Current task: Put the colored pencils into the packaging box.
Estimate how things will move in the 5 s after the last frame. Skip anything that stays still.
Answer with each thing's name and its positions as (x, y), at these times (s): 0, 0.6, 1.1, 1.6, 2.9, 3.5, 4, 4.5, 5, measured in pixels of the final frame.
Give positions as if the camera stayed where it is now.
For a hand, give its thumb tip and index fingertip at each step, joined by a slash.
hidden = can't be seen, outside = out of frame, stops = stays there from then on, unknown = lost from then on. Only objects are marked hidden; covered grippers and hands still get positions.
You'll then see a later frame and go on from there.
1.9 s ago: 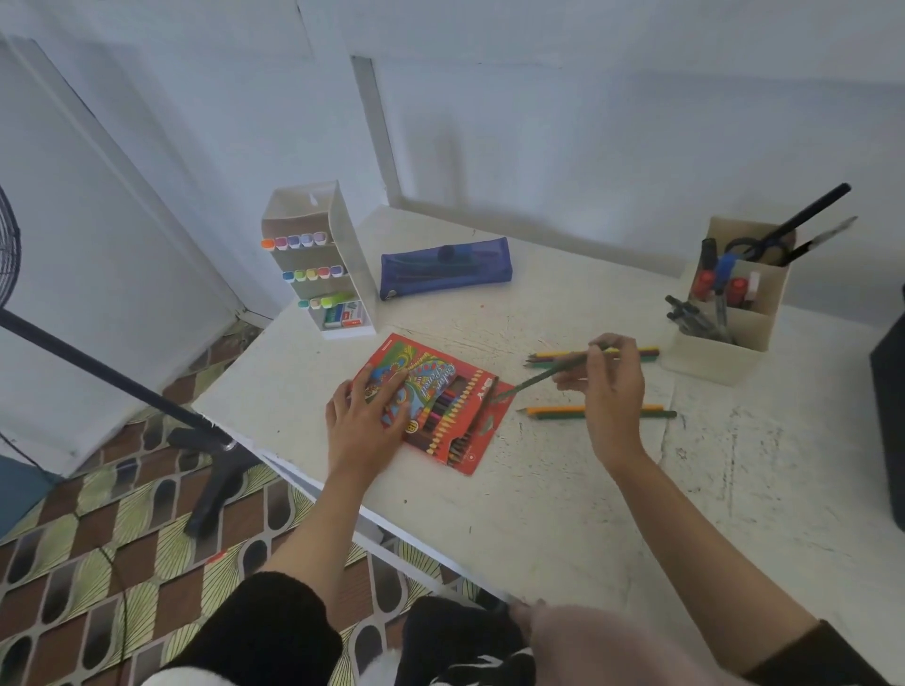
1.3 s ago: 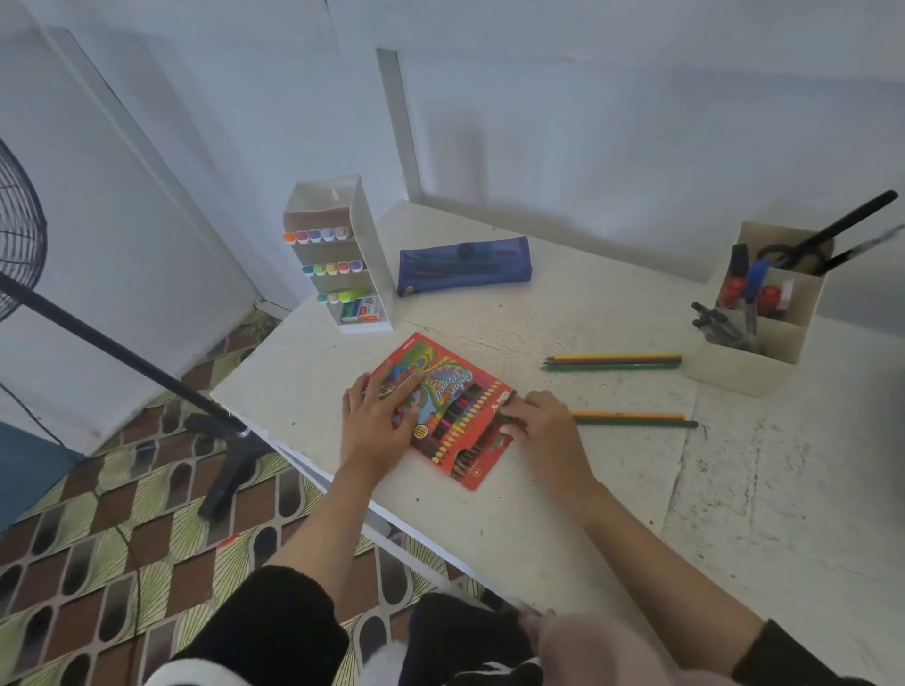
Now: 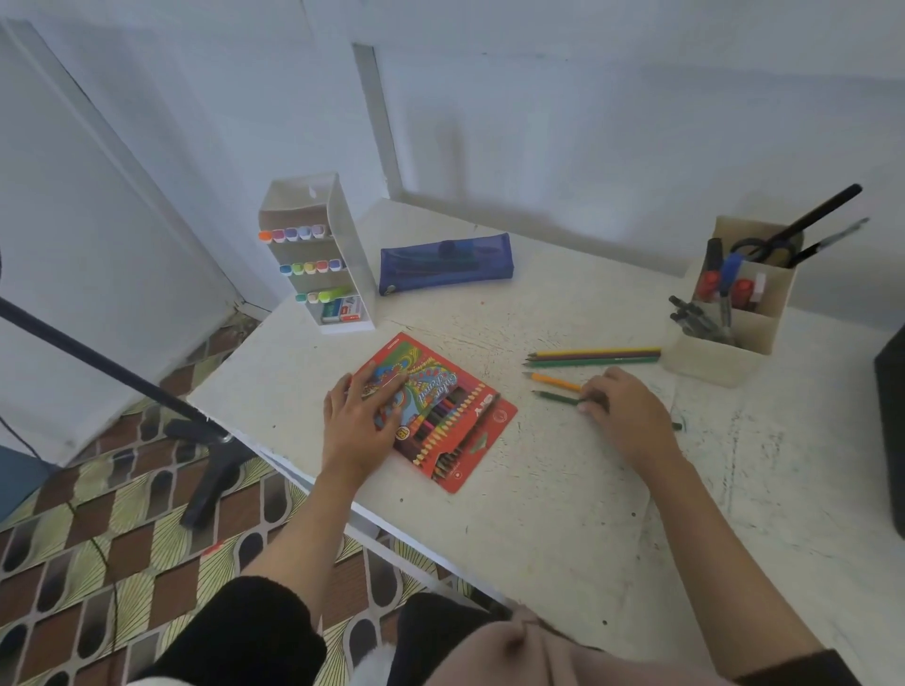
dark green pencil: (605, 409) (571, 374) (532, 401) hidden hidden hidden hidden hidden hidden
orange pencil: (578, 388) (578, 388) (578, 388) (578, 388) (564, 364) (539, 388) (504, 397) (493, 404) hidden
right hand: (579, 404)/(579, 400) (588, 362)/(601, 340) (542, 413)/(539, 399) (496, 432)/(494, 409) (566, 366)/(572, 337) (564, 382)/(562, 385) (511, 417)/(527, 414) (507, 426)/(504, 410) (484, 409)/(483, 402)

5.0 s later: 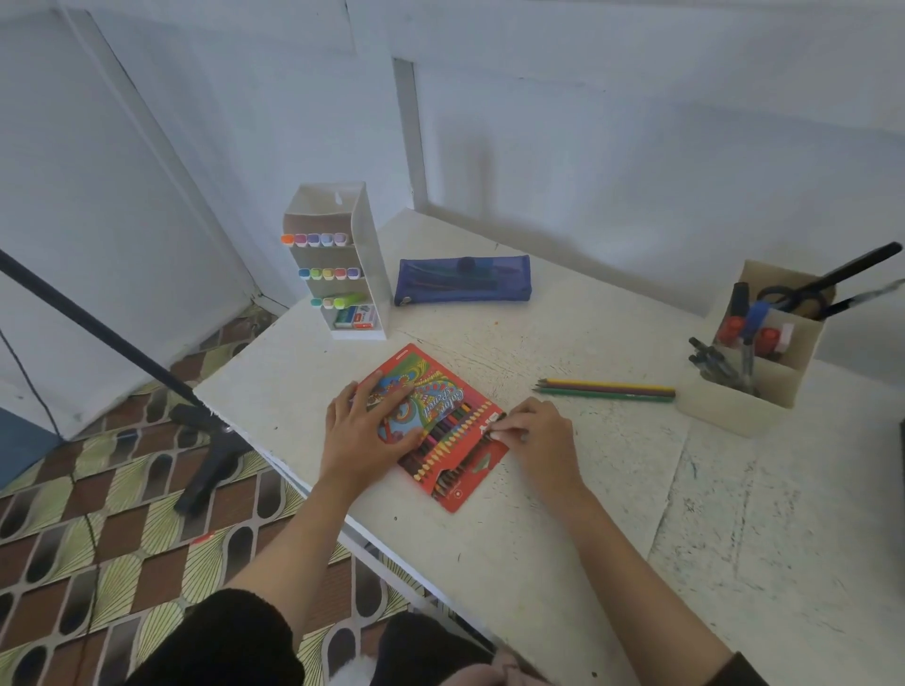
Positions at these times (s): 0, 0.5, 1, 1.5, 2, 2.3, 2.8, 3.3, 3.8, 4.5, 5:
green pencil: (604, 395) (602, 399) (595, 386) (564, 413) (513, 436) (502, 432) hidden hidden hidden hidden hidden
yellow pencil: (607, 386) (607, 386) (607, 386) (607, 386) (607, 386) (607, 386) (607, 386) (609, 385) (598, 361) (567, 431) (523, 432)
right hand: (488, 433)/(489, 425) (567, 403)/(571, 396) (602, 352)/(617, 330) (605, 412)/(609, 410) (516, 457)/(523, 446) (503, 445)/(503, 426) (513, 414)/(518, 405) (578, 378)/(581, 374) (581, 340)/(586, 338) (563, 428)/(565, 424) (495, 437)/(503, 415)

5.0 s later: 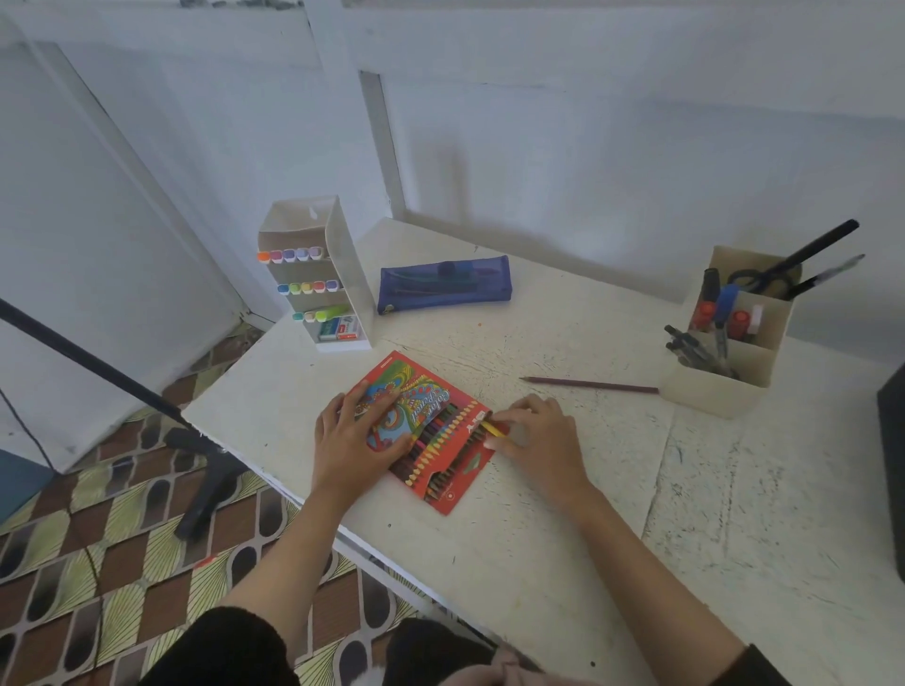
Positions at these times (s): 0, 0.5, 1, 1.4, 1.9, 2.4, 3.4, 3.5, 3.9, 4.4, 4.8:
maroon pencil: (591, 385) (591, 385) (591, 385) (588, 381) (564, 381) (568, 419) (528, 428) (523, 430) (504, 438) (489, 441) hidden
right hand: (484, 437)/(490, 415) (489, 426)/(499, 423) (455, 415)/(483, 395) (525, 392)/(522, 386) (552, 382)/(552, 376) (597, 391)/(597, 390) (542, 408)/(572, 404) (542, 408)/(572, 406) (547, 412)/(558, 397) (510, 408)/(513, 407) (507, 420)/(503, 404)

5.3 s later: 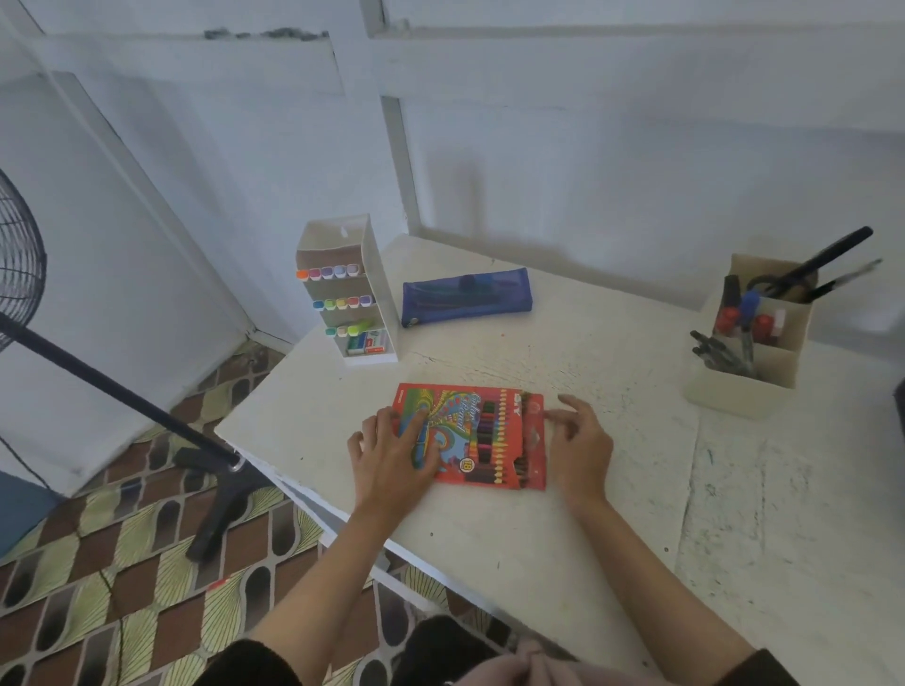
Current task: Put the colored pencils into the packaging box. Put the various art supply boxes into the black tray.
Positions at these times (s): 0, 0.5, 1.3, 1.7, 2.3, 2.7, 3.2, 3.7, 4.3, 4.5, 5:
red colored pencil box: (467, 436) (474, 439) (547, 351) (549, 365) (530, 469) (529, 469) (534, 437) stops
left hand: (432, 442)/(420, 418) (481, 433)/(481, 374) (530, 330)/(524, 311) (528, 324)/(530, 314) (502, 403)/(502, 385) (518, 423)/(514, 385) (816, 636)/(863, 652) outside outside outside unknown
right hand: (565, 424)/(558, 396) (572, 442)/(568, 404) (576, 373)/(597, 357) (601, 374)/(613, 362) (579, 448)/(594, 426) (623, 519)/(608, 486) outside outside outside unknown

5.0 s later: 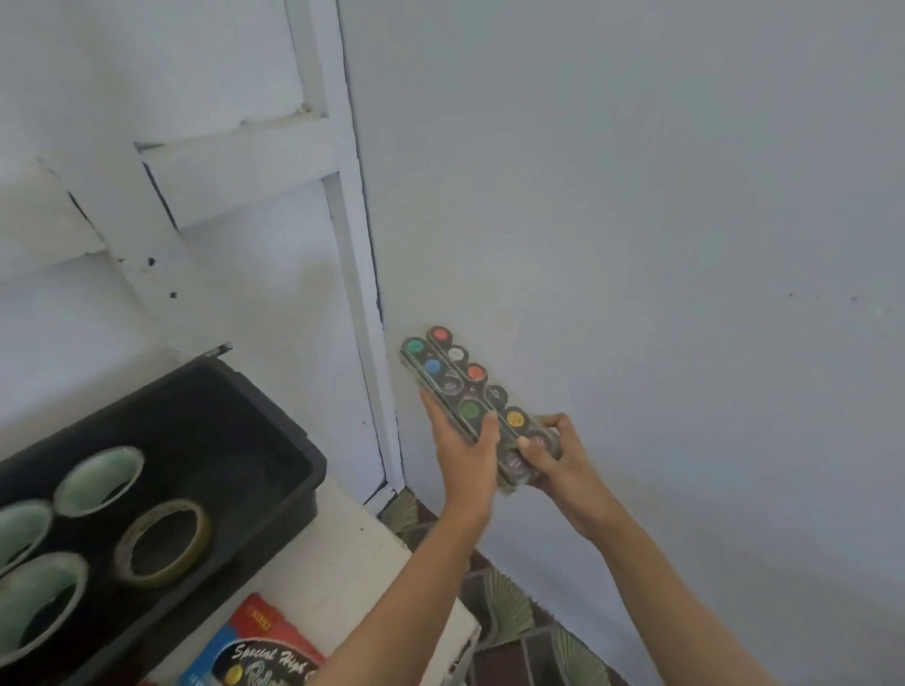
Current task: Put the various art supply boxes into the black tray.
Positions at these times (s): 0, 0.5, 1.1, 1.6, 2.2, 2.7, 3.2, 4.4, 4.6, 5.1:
clear watercolor paint set: (475, 403) (275, 365) (234, 447) (234, 459) (232, 462) (232, 462) (232, 462) hidden hidden hidden
blue and red watercolour box: (254, 656) (254, 656) (254, 656) (254, 656) (254, 656) (254, 656) outside (227, 465) (232, 463) (237, 451)
left hand: (487, 410)/(427, 383) (269, 372)/(242, 349) (227, 457)/(192, 440) (243, 459)/(186, 474) (198, 464)/(205, 428) outside outside (215, 478)/(167, 484) (226, 483)/(203, 467) (267, 492)/(188, 466)
right hand: (513, 439)/(528, 434) (328, 349)/(331, 364) (278, 404)/(261, 392) (277, 413)/(257, 395) (274, 411)/(255, 388) (260, 487)/(235, 489) (305, 675)/(262, 615) (231, 425)/(209, 407) (235, 440)/(221, 437) (237, 401)/(230, 371)

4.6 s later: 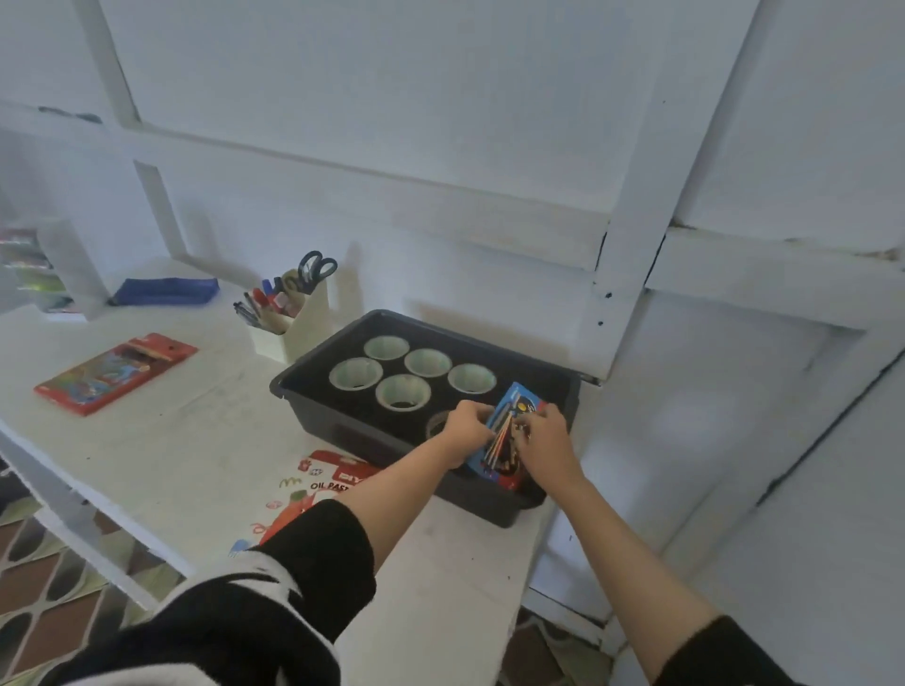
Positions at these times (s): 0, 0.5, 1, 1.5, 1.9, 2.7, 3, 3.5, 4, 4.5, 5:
white and red oil pastels box: (300, 498) (300, 498) (300, 498) (300, 498) (291, 519) (226, 444) (393, 403) (500, 416) (505, 409) (501, 413) hidden
left hand: (494, 440)/(499, 420) (501, 471)/(496, 412) (503, 469)/(503, 393) (397, 395)/(413, 381) (253, 501)/(261, 488) (199, 446)/(189, 446) (374, 388)/(366, 388) (483, 408)/(478, 404) (484, 410)/(485, 386) (330, 400)/(344, 389) (106, 401)/(122, 394)
right hand: (524, 426)/(523, 417) (553, 409)/(573, 391) (549, 410)/(569, 391) (513, 413)/(521, 392) (340, 486)/(345, 458) (273, 443)/(281, 412) (436, 391)/(448, 368) (503, 422)/(511, 405) (503, 414)/(526, 386) (391, 397)/(379, 387) (197, 420)/(181, 421)

